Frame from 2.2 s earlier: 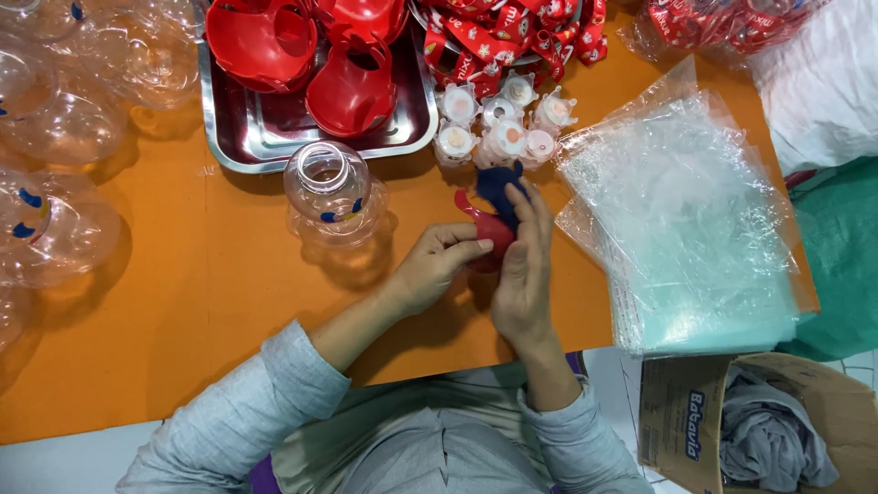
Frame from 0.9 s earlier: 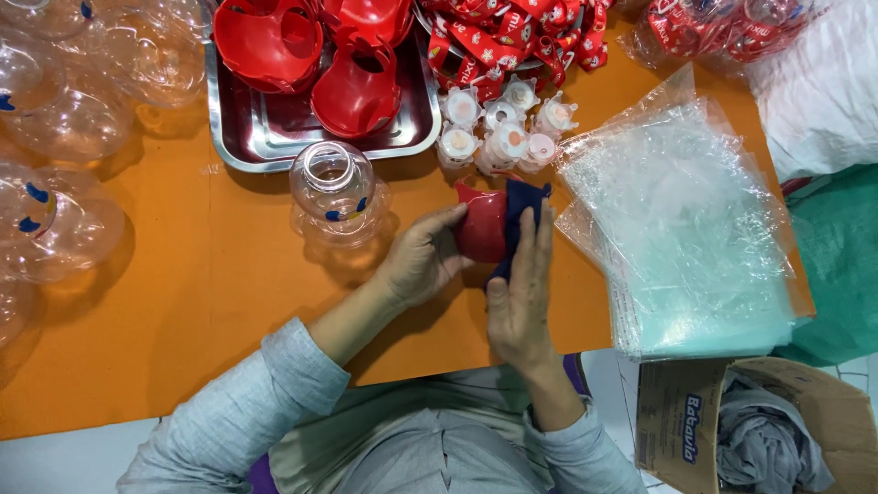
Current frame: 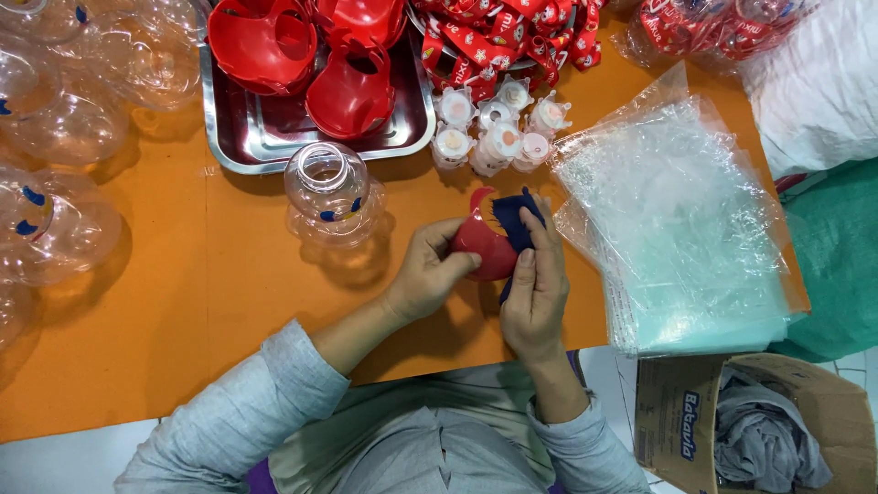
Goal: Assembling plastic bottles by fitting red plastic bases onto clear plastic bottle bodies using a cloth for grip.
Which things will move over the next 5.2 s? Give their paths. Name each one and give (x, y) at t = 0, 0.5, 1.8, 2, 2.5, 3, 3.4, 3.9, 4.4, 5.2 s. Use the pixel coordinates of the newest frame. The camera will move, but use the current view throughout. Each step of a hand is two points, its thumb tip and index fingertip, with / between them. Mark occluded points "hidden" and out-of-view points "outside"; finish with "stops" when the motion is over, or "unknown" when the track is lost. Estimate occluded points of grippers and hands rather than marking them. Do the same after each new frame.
red plastic base piece: (486, 243) (483, 247) (490, 223) (484, 234) (490, 253) (500, 224) (481, 236) (487, 223) (481, 237) (475, 239)
dark blue cloth: (516, 226) (506, 247) (486, 252) (489, 239) (531, 228) (492, 241) (505, 217) (467, 256) (525, 242) (488, 269)
left hand: (482, 259)/(490, 242) (465, 244)/(465, 259) (459, 228)/(479, 244) (464, 230)/(495, 245) (470, 229)/(487, 250) (477, 216)/(495, 216) (486, 218)/(492, 224) (448, 194)/(469, 195) (460, 208)/(482, 202) (452, 214)/(479, 210)
right hand: (532, 252)/(525, 210) (522, 269)/(512, 231) (475, 285)/(459, 248) (490, 266)/(484, 223) (546, 241)/(540, 209) (459, 271)/(483, 225) (495, 243)/(508, 200) (459, 287)/(445, 251) (538, 245)/(537, 195) (508, 246)/(485, 272)

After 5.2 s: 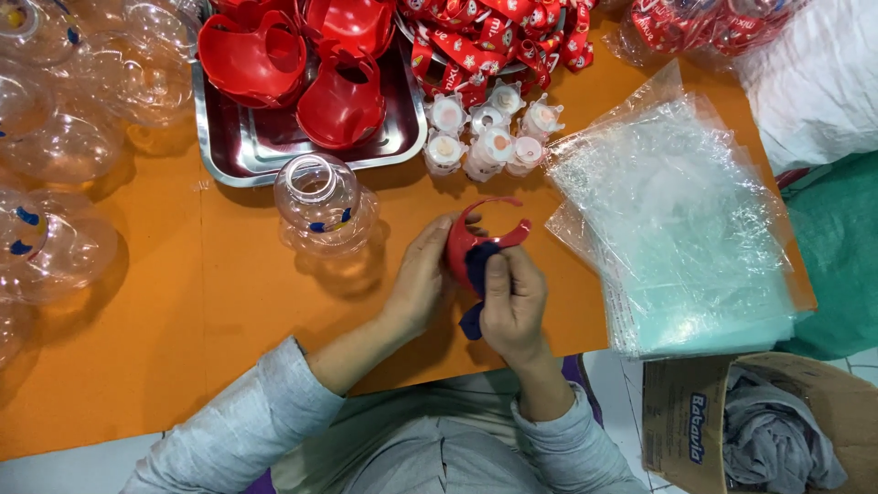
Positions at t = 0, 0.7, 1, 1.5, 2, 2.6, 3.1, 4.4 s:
red plastic base piece: (471, 244) (442, 248) (445, 249) (435, 243) (453, 237) (497, 256) (436, 297) (399, 267)
dark blue cloth: (479, 277) (461, 264) (459, 287) (440, 267) (490, 270) (470, 273) stops
clear plastic bottle with printed face: (325, 210) (325, 210) (325, 210) (325, 210) (325, 210) (325, 210) (321, 200) (358, 225)
left hand: (446, 220)/(473, 215) (426, 203)/(470, 214) (432, 212)/(490, 219) (420, 206)/(452, 217) (432, 213)/(450, 201) (481, 282)/(446, 207) (357, 204)/(288, 164) (367, 260)/(329, 166)
right hand: (502, 252)/(479, 278) (442, 257)/(447, 256) (434, 267)/(425, 260) (435, 253)/(425, 240) (527, 232)/(510, 220) (522, 277)/(495, 264) (474, 275)/(451, 293) (406, 220)/(415, 245)

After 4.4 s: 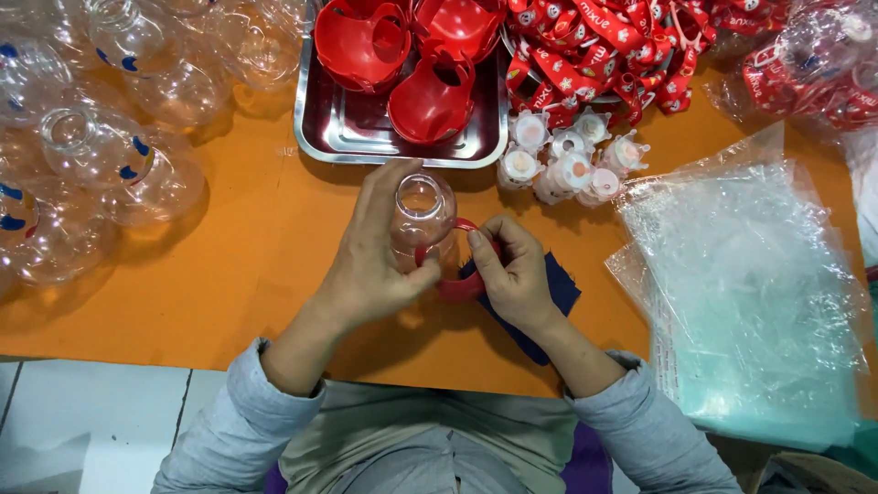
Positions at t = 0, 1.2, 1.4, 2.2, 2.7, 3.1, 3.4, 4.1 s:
red plastic base piece: (457, 272) (433, 252) (437, 241) (430, 220) (418, 208) (416, 209) (417, 208) (424, 207)
clear plastic bottle with printed face: (423, 222) (428, 225) (425, 220) (414, 200) (418, 190) stops
left hand: (429, 258)/(419, 161) (442, 263)/(427, 165) (443, 253)/(419, 162) (426, 243)/(375, 150) (449, 242)/(380, 136) (451, 245)/(396, 155) (454, 242)/(401, 153) (454, 241)/(404, 161)
right hand: (475, 228)/(476, 254) (462, 190)/(449, 204) (485, 179)/(459, 167) (412, 274)/(452, 149) (418, 275)/(433, 174) (422, 257)/(433, 178) (427, 248)/(442, 164) (428, 249)/(446, 169)

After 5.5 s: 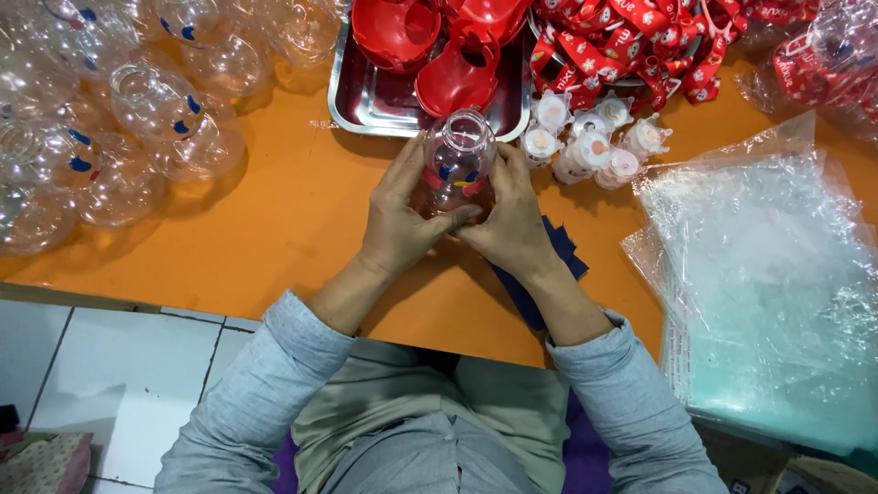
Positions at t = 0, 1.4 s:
left hand: (479, 210)/(436, 135) (464, 204)/(424, 110)
right hand: (453, 211)/(465, 155) (436, 226)/(506, 115)

